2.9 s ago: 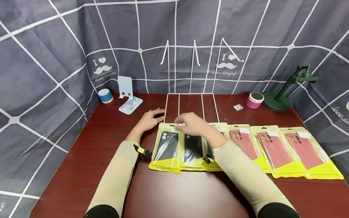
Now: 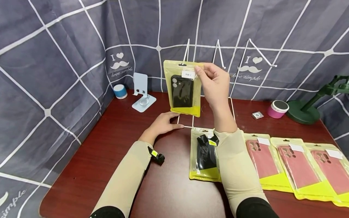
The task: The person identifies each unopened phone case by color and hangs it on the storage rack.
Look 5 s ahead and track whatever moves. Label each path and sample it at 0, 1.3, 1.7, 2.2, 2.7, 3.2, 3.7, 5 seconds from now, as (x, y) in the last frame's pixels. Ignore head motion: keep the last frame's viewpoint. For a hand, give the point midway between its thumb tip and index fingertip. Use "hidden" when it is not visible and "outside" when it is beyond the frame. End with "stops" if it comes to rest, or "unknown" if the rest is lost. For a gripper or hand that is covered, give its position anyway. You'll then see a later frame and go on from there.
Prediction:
black phone case in yellow pouch: (183, 88) (187, 76) (187, 74) stops
right hand: (197, 66) (194, 79) (195, 80) (197, 78) (202, 74) (213, 77) (209, 111) (208, 134)

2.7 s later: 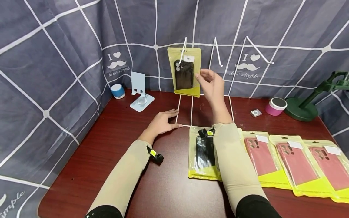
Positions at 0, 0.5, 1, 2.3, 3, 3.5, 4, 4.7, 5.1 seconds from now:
black phone case in yellow pouch: (204, 153) (204, 153) (204, 153) (204, 158) (204, 162) (203, 161) (201, 155) stops
right hand: (199, 73) (211, 75) (207, 110) (206, 133) (205, 136) (208, 138) (207, 132) (207, 126) (206, 129)

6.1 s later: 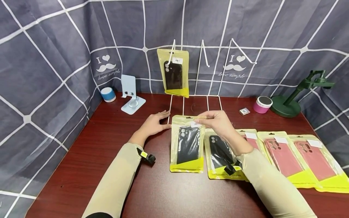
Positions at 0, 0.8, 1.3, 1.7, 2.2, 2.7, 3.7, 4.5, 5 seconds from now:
black phone case in yellow pouch: (188, 144) (177, 111) (171, 99) (170, 92) (171, 87) (172, 84) (173, 78) stops
right hand: (197, 120) (191, 91) (185, 80) (181, 72) (180, 66) (182, 64) (187, 61) (198, 78) (214, 90)

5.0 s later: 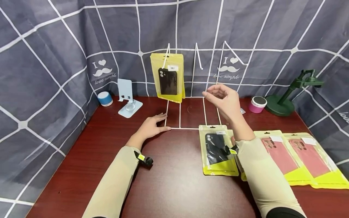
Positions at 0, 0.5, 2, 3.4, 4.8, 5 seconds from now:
black phone case in yellow pouch: (217, 150) (217, 150) (217, 149) (217, 145) (218, 133) (213, 126)
right hand: (207, 92) (220, 114) (225, 130) (226, 128) (234, 110) (231, 108)

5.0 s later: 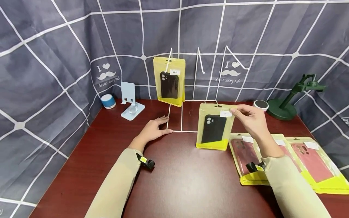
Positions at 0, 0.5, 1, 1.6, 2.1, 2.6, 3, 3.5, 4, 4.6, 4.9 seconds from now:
black phone case in yellow pouch: (214, 127) (203, 114) (190, 106) (172, 101) (162, 89) (163, 94) (166, 91) (164, 92) (169, 87) stops
right hand: (233, 111) (223, 101) (211, 92) (192, 85) (179, 76) (180, 78) (181, 79) (173, 84) (177, 81) (179, 81) (180, 81)

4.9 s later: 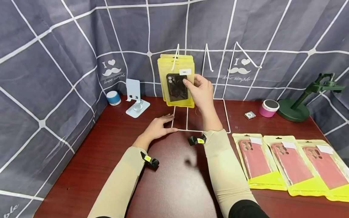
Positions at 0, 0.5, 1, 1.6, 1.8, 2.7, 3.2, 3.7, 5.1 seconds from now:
right hand: (187, 79) (188, 78) (192, 77) (197, 77) (199, 79) (221, 110) (253, 131) (259, 137) (262, 126)

